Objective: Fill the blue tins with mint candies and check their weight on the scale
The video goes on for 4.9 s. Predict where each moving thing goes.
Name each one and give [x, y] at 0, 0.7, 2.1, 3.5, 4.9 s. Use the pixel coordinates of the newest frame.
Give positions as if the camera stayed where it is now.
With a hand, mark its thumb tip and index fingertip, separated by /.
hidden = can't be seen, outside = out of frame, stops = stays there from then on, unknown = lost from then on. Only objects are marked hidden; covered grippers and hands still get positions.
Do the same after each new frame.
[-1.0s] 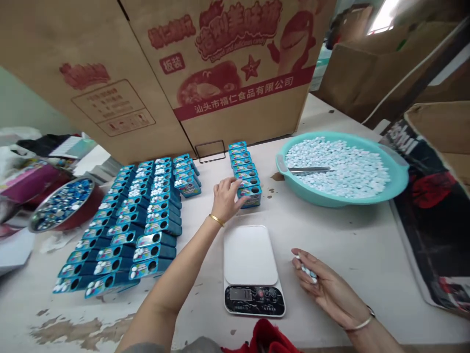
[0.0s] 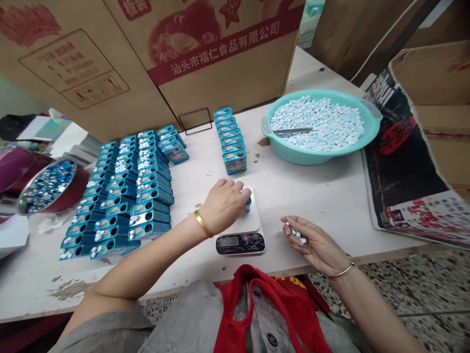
blue mint tin: [245, 201] [235, 204] stops
handful of mint candies: [297, 234] [285, 228] [241, 226] [251, 232] [279, 234]
left hand: [244, 205]/[242, 200] [195, 215]/[194, 208] [228, 205]/[229, 207] [229, 206]/[228, 204] [209, 192]/[214, 186]
right hand: [289, 221]/[283, 222] [274, 218]/[272, 219] [236, 214]/[229, 218] [246, 218]/[239, 222] [273, 220]/[269, 223]

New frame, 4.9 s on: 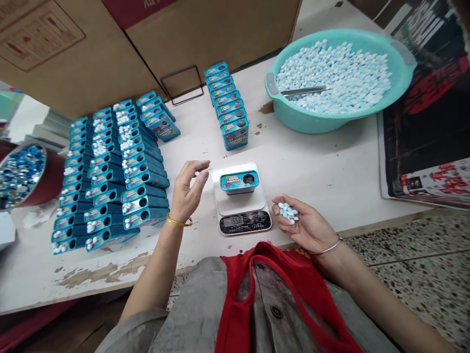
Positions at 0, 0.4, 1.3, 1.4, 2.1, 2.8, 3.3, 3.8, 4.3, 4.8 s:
blue mint tin: [239, 182] [239, 182] [232, 141] [235, 144] stops
blue mint tin: [162, 126] [162, 126] [162, 126] [162, 126] [164, 136] [204, 197] [204, 197] [204, 197] [208, 199] [202, 200]
handful of mint candies: [288, 212] [283, 213] [281, 196] [279, 190] [239, 196] [269, 228] [276, 240] [258, 231] [236, 213] [230, 210]
white digital scale: [242, 200] [242, 200] [242, 200] [242, 200] [212, 210] [214, 214] stops
left hand: [207, 172]/[212, 165] [235, 193]/[230, 171] [234, 146]/[226, 129] [212, 131]/[201, 115] [164, 137]/[164, 136] [260, 240]/[260, 231] [272, 241]/[272, 235] [247, 233]/[246, 221] [209, 209]/[213, 197] [206, 210]/[212, 200]
right hand: [281, 198]/[276, 201] [277, 197]/[273, 204] [274, 180]/[268, 187] [270, 176]/[265, 181] [231, 184]/[228, 185] [262, 216]/[257, 213] [263, 226]/[250, 225] [249, 218]/[245, 216] [230, 198]/[226, 198] [226, 198]/[222, 193]

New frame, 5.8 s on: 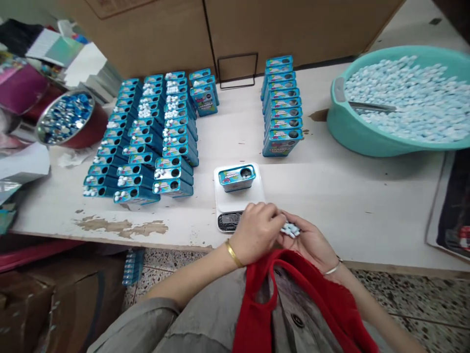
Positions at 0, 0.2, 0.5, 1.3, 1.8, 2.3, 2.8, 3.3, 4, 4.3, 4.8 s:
blue mint tin: [236, 177] [236, 177] [236, 177] [270, 158] [282, 149] stops
blue mint tin: [205, 98] [205, 98] [205, 98] [205, 98] [205, 98] [208, 103] [248, 182] [239, 182] stops
handful of mint candies: [290, 229] [307, 246] [297, 242] [290, 222] [292, 216] [295, 214] [296, 233] [306, 247] [293, 229] [286, 205] [292, 212]
left hand: [286, 227]/[282, 224] [303, 241]/[301, 236] [294, 236]/[293, 232] [278, 164]/[277, 148] [249, 108]/[243, 92] [209, 101]/[209, 103] [250, 185]/[248, 178] [298, 245]/[298, 238] [281, 225]/[283, 223] [263, 183]/[267, 183] [284, 213]/[289, 199]
right hand: [282, 214]/[278, 211] [297, 231]/[294, 228] [291, 228]/[292, 226] [286, 202]/[275, 206] [286, 200]/[278, 200] [289, 199]/[280, 199] [289, 220]/[281, 215] [295, 230]/[290, 225] [285, 212]/[281, 204] [283, 193]/[277, 184] [289, 192]/[281, 185]

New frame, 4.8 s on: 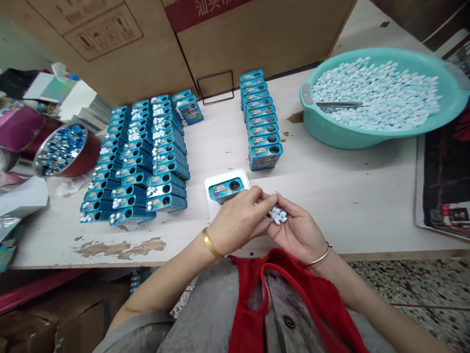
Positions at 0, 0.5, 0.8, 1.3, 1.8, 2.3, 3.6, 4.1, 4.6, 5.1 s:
blue mint tin: [189, 110] [189, 110] [189, 110] [189, 110] [189, 110] [189, 110] [186, 106] [216, 169] [215, 181] [214, 194]
handful of mint candies: [278, 215] [292, 236] [272, 217] [284, 223] [297, 241] [290, 240] [279, 209] [264, 203] [261, 209] [278, 241]
left hand: [269, 216]/[272, 202] [287, 232]/[288, 230] [247, 191]/[249, 194] [274, 221]/[278, 212] [292, 242]/[292, 242] [288, 240]/[286, 235] [187, 104]/[186, 101] [214, 169]/[208, 172] [238, 205]/[237, 196] [272, 239]/[273, 235]
right hand: [272, 196]/[263, 191] [280, 223]/[277, 219] [267, 204]/[259, 199] [278, 204]/[265, 201] [280, 224]/[272, 219] [275, 223]/[274, 222] [269, 197]/[265, 196] [255, 190]/[249, 192] [252, 198]/[248, 197] [262, 225]/[252, 221]

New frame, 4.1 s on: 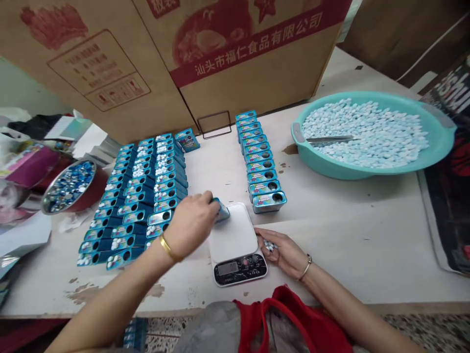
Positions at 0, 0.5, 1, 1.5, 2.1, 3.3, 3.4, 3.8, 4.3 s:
blue mint tin: [219, 211] [218, 224] [218, 237] [218, 237] [234, 238] [225, 239] [226, 239] [216, 224] [221, 224]
handful of mint candies: [270, 245] [268, 252] [290, 294] [271, 282] [263, 255] [258, 254] [258, 252] [269, 258] [284, 282]
left hand: [216, 211]/[211, 214] [243, 254]/[241, 243] [283, 291]/[284, 285] [233, 267]/[212, 244] [235, 253]/[251, 248] [227, 256]/[235, 248] [227, 251]/[228, 239] [219, 236]/[207, 221] [277, 287]/[279, 277]
right hand: [260, 231]/[254, 230] [257, 240]/[253, 238] [271, 272]/[259, 267] [261, 265]/[255, 263] [257, 235]/[250, 229] [250, 238]/[246, 234] [252, 237]/[248, 234] [263, 245]/[254, 240] [273, 263]/[267, 258]

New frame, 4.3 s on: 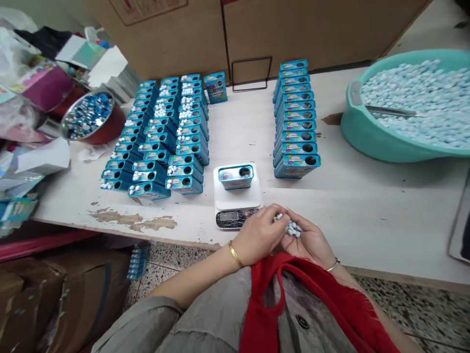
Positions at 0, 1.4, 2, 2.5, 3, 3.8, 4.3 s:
blue mint tin: [236, 176] [236, 176] [236, 176] [232, 175] [244, 182] [234, 178] [234, 178]
handful of mint candies: [293, 228] [285, 224] [287, 224] [276, 210] [279, 199] [292, 227] [291, 228]
left hand: [287, 230]/[289, 224] [245, 168]/[247, 168] [303, 249]/[299, 251] [244, 185]/[235, 162] [248, 189]/[252, 175] [209, 172]/[207, 160] [214, 172]/[212, 164]
right hand: [285, 213]/[281, 207] [281, 212]/[274, 209] [283, 217]/[277, 214] [271, 197]/[265, 194] [274, 187]/[268, 183] [286, 216]/[278, 210] [284, 217]/[277, 212]

